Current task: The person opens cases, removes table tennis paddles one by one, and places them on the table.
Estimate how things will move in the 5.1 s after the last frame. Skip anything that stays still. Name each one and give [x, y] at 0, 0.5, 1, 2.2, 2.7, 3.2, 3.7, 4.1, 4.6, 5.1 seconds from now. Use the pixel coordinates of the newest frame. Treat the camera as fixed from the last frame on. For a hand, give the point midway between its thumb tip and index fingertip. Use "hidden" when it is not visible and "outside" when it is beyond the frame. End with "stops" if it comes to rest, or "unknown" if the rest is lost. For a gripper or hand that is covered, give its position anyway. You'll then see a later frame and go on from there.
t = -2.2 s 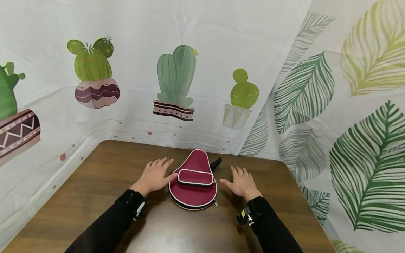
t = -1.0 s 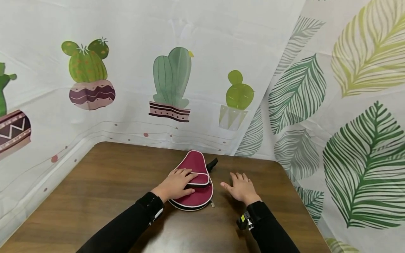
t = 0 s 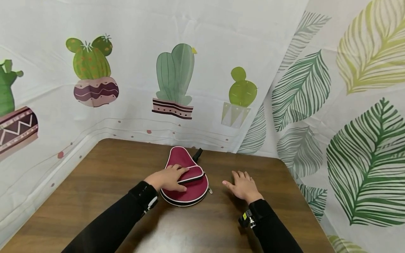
maroon paddle case with white trim: [184, 179] [184, 180] [187, 181] [189, 181] [187, 186] [187, 190] [186, 193] [187, 198] [187, 202] [187, 202]
left hand: [185, 179] [184, 179] [187, 182] [185, 182] [185, 189] [184, 190] [185, 192] [186, 198] [186, 202] [186, 202]

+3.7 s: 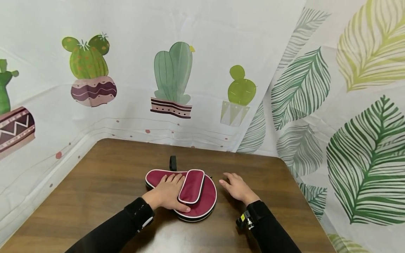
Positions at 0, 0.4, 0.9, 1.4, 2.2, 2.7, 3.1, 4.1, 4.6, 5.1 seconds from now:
maroon paddle case with white trim: [185, 193] [186, 198] [186, 202] [186, 202] [186, 203] stops
left hand: [184, 191] [185, 198] [185, 202] [185, 202] [186, 202] [186, 203] [197, 204] [201, 201] [200, 196] [196, 195]
right hand: [219, 177] [213, 181] [208, 185] [210, 186] [213, 191] [217, 195] [216, 195] [218, 197] stops

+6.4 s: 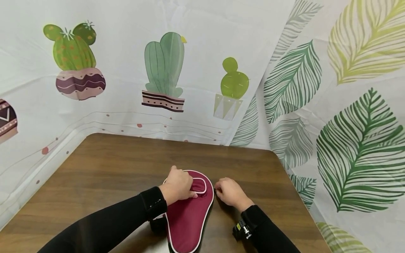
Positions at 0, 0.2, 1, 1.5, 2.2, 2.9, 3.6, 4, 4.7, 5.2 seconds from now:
left hand: [188, 192] [192, 189] [195, 188] [193, 182] [189, 203] [183, 207] [182, 208] [187, 210] [183, 214] [193, 218]
right hand: [213, 190] [213, 191] [213, 192] [213, 195] [214, 194] [219, 195] [219, 194] [225, 193] stops

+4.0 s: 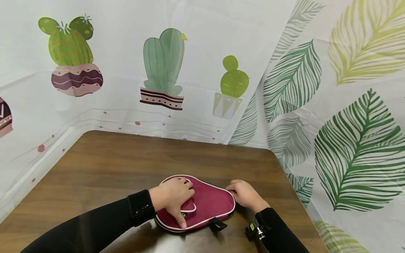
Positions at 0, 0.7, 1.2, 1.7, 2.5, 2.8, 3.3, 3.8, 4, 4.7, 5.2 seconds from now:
maroon paddle case with white trim: [191, 204] [189, 206] [189, 211] [191, 217] [189, 214] [186, 210] [187, 209] [190, 207] [191, 207] [190, 205] [189, 202]
left hand: [186, 209] [182, 213] [192, 217] [198, 221] [194, 220] [185, 212] [171, 186] [181, 196] [182, 195] [186, 188] unknown
right hand: [224, 192] [225, 192] [226, 192] [225, 196] [210, 179] [209, 184] [211, 199] [207, 198] [208, 200] [210, 202] [210, 205]

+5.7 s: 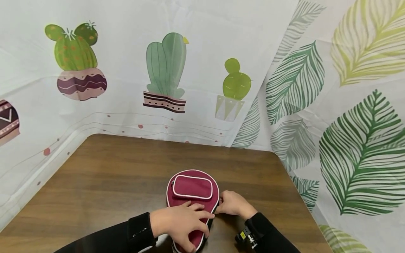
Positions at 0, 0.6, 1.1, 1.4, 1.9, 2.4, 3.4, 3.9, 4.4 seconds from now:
maroon paddle case with white trim: [192, 207] [191, 207] [189, 201] [178, 208] [170, 207] [167, 210] stops
left hand: [199, 244] [204, 236] [190, 218] [171, 191] [146, 200] [155, 199] [161, 201] [160, 208] [161, 210]
right hand: [215, 210] [216, 209] [214, 209] [214, 210] [214, 211] [214, 211] [196, 196] [193, 200] [189, 203]

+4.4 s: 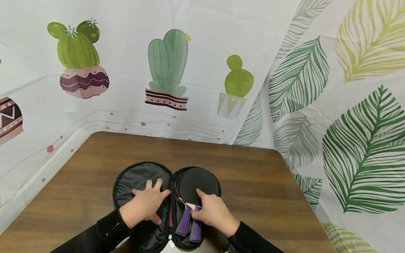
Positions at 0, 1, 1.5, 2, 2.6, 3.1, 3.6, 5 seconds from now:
black paddle with purple handle: [198, 197] [197, 192] [219, 179] [259, 177] [280, 184] stops
black paddle with purple handle: [188, 206] [188, 206] [188, 206] [188, 206] [188, 206] [188, 206] [188, 206] [194, 198]
right hand: [191, 200] [199, 200] [221, 188] [260, 185] [281, 194] [282, 195] [269, 188] [188, 202]

